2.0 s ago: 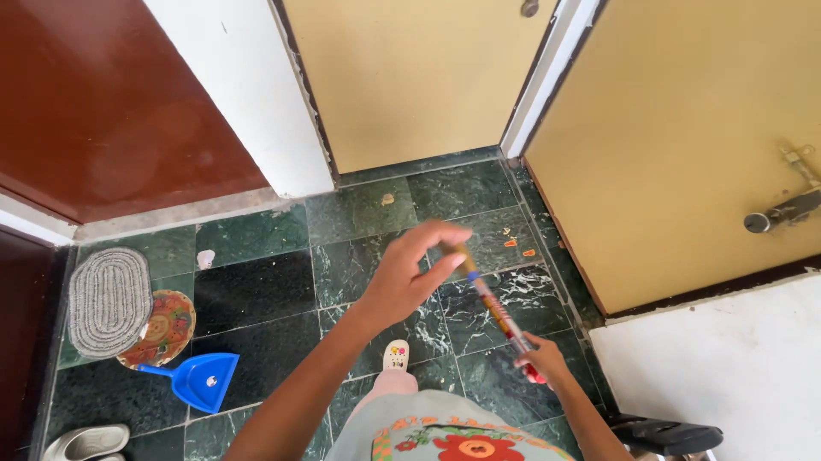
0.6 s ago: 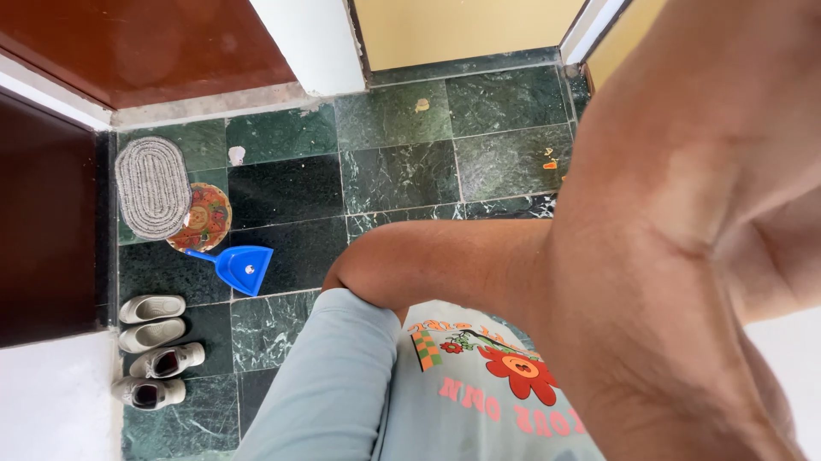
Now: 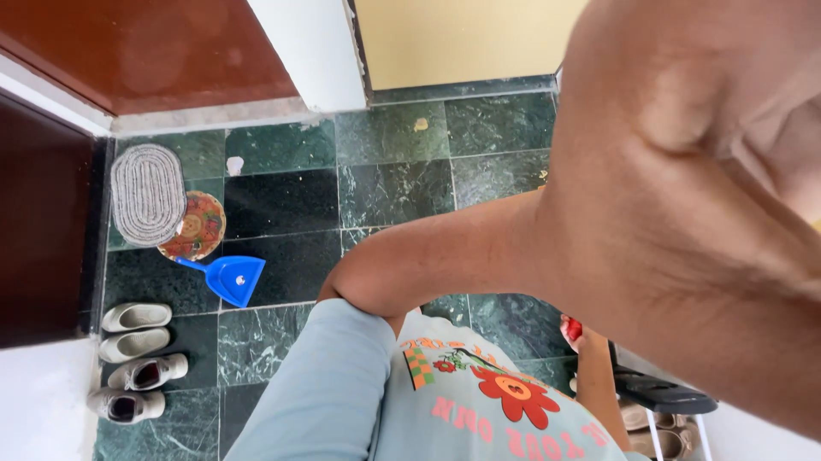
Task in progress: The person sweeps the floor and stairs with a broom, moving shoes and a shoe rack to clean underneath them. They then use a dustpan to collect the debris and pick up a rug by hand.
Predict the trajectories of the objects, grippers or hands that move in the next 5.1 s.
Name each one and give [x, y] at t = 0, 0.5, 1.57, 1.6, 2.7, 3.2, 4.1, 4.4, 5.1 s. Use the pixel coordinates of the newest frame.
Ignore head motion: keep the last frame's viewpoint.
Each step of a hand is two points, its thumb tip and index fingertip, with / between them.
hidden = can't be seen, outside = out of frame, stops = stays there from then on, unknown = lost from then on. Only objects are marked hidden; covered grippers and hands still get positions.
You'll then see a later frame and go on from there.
grass broom with red handle: [570, 328] [579, 346] [415, 225] [417, 219] [476, 187] [583, 137] [493, 106] [583, 76] [491, 82]
left hand: [536, 164]/[538, 22] [601, 196]/[637, 78] [381, 256]/[377, 244] [383, 251]/[380, 239] [430, 216]/[422, 210] [459, 185]/[451, 180] [433, 161]/[426, 160] [425, 119]/[416, 118] [406, 108]/[400, 108]
right hand: [581, 300]/[579, 297] [600, 319]/[589, 316] [459, 282]/[455, 260] [464, 277]/[461, 254] [507, 244]/[502, 224] [603, 223]/[613, 205] [579, 169]/[569, 148] [580, 129]/[583, 128] [568, 124]/[563, 112]

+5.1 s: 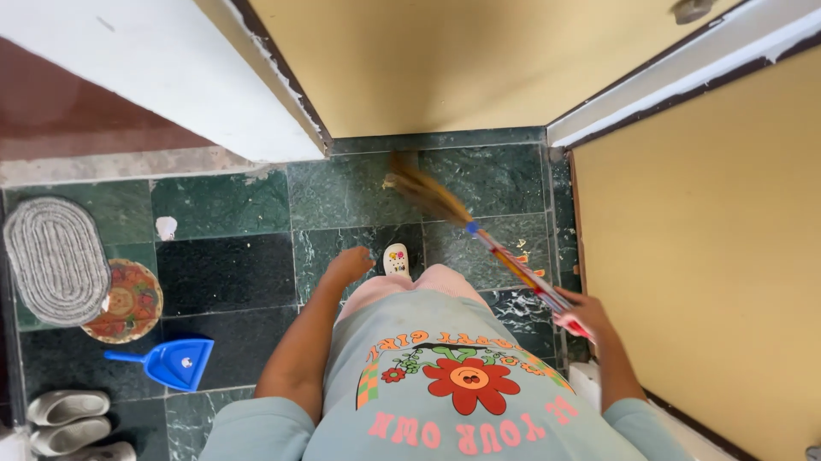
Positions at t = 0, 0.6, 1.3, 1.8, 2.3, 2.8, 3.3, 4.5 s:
grass broom with red handle: [476, 230] [463, 187] [478, 232] [416, 283] [304, 395] [324, 406] [505, 402] outside
left hand: [374, 264]/[367, 254] [357, 305]/[345, 296] [381, 411]/[370, 405] [371, 455]/[361, 449] outside outside outside outside
right hand: [558, 323]/[554, 289] [476, 240]/[479, 233] [520, 287]/[520, 273] [447, 317]/[451, 312] [379, 408]/[362, 387] [444, 450]/[419, 418] [502, 428]/[507, 420] outside

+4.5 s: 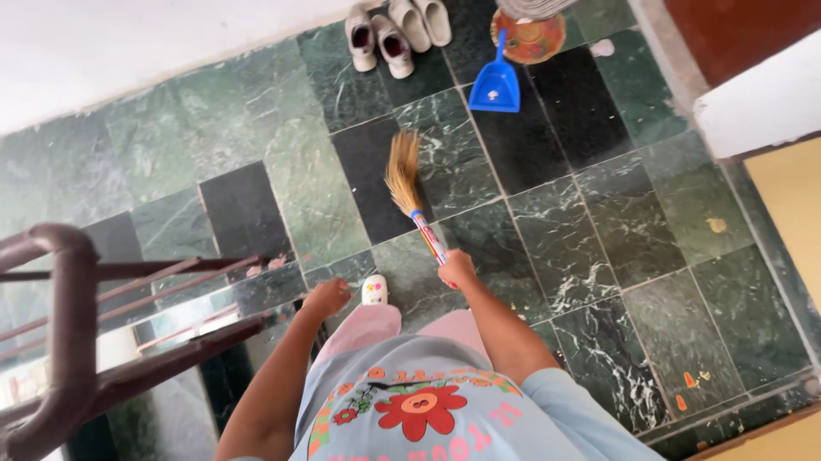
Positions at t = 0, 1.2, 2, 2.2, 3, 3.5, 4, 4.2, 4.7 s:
grass broom with red handle: [418, 218] [450, 273] [456, 229] [516, 269] [388, 231] [589, 328] [541, 238] [494, 183] [340, 177]
left hand: [350, 294]/[344, 284] [315, 298]/[312, 289] [313, 297]/[310, 287] [318, 296]/[316, 287] [326, 286]/[324, 276] [366, 273]/[364, 264] [356, 297]/[350, 290] [350, 309]/[343, 302] [323, 283]/[316, 279]
right hand: [443, 270]/[439, 260] [442, 339]/[454, 322] [466, 336]/[485, 310] [493, 324]/[504, 317] [434, 320]/[444, 292] [565, 340]/[568, 346] [516, 276]/[525, 275] [487, 240]/[491, 234] [398, 213]/[389, 194]

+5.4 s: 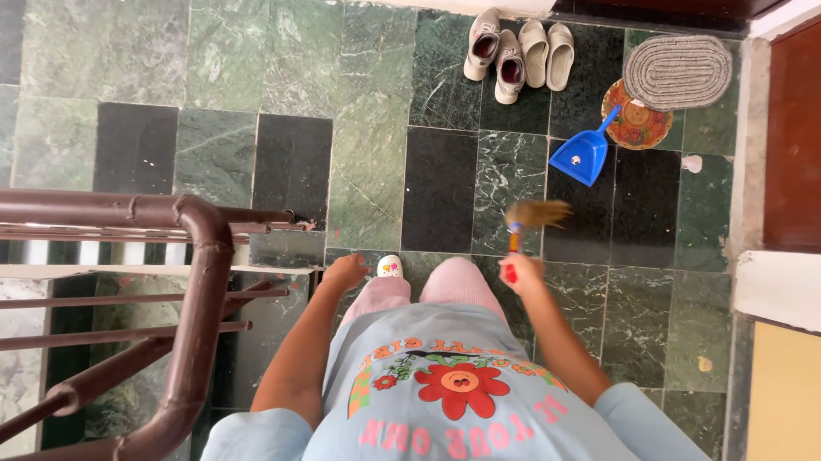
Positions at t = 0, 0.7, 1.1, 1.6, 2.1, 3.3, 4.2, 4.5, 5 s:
grass broom with red handle: [516, 228] [480, 141] [437, 93] [462, 102] [463, 383] [443, 239] [417, 130] [476, 181] [463, 91]
left hand: [370, 270]/[364, 261] [392, 222]/[382, 218] [407, 262]/[397, 261] [442, 313]/[431, 317] [472, 376]/[467, 375] [469, 258]/[459, 262] [475, 249]/[465, 255] [465, 237]/[454, 242] [465, 251]/[456, 255]
right hand: [501, 259]/[510, 257] [501, 196]/[505, 185] [481, 132]/[478, 121] [525, 127]/[523, 124] [534, 331]/[506, 323] [507, 175]/[488, 183] [517, 118]/[499, 107] [540, 126]/[523, 131] [533, 72]/[519, 61]

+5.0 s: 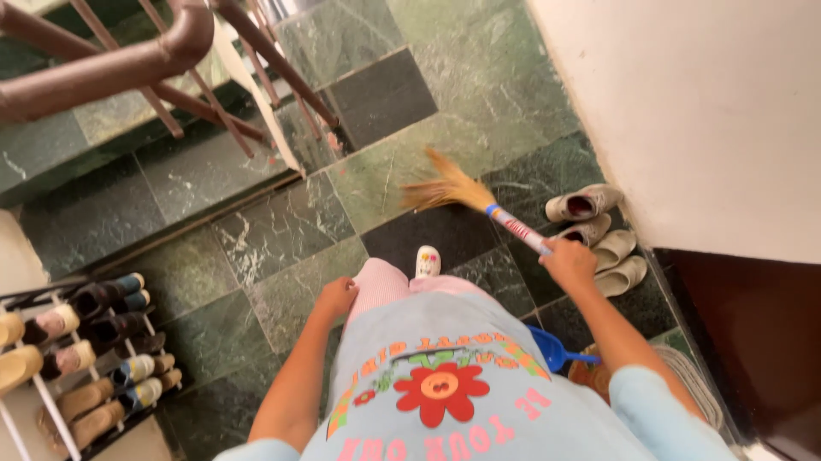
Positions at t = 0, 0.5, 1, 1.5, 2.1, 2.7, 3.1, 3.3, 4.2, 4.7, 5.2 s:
grass broom with red handle: [493, 210] [347, 225] [509, 167] [341, 184] [323, 133] [363, 80] outside outside outside [534, 43] [482, 31]
left hand: [359, 293]/[353, 288] [340, 274]/[335, 270] [336, 263]/[331, 259] [326, 228]/[321, 223] [293, 238]/[288, 237] [330, 145]/[325, 144] [341, 100]/[335, 103] [344, 115]/[339, 118] [359, 104]/[352, 108] [378, 44]/[373, 46] [363, 70]/[357, 70]
right hand: [543, 263]/[547, 245] [427, 264]/[424, 245] [512, 233]/[517, 229] [417, 201]/[422, 205] [381, 188]/[378, 164] [444, 97]/[435, 77] [462, 16]/outside [430, 9]/[433, 4] [497, 23]/outside [581, 95]/[585, 84] [517, 109]/[528, 94]

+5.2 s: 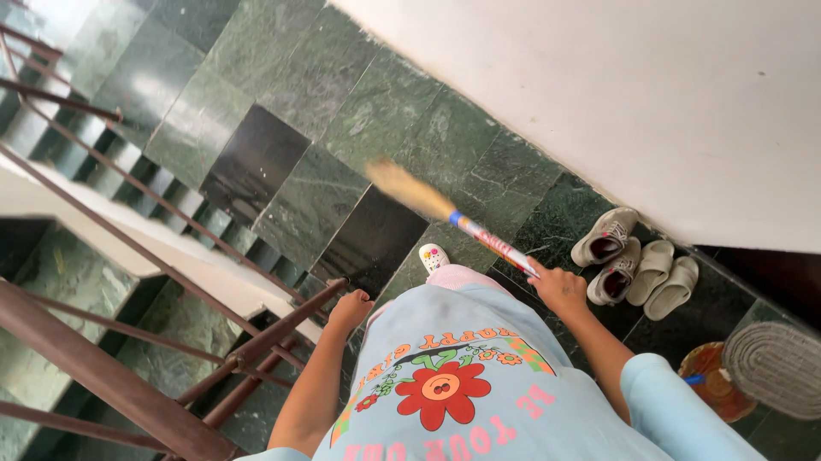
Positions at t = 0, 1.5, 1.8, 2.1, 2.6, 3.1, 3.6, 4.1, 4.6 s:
grass broom with red handle: [458, 219] outside outside outside outside outside outside outside outside
left hand: [373, 302]/[366, 299] [460, 435]/[446, 427] outside outside outside outside/[654, 460] outside outside outside
right hand: [530, 282]/[531, 258] outside outside outside outside outside outside outside outside

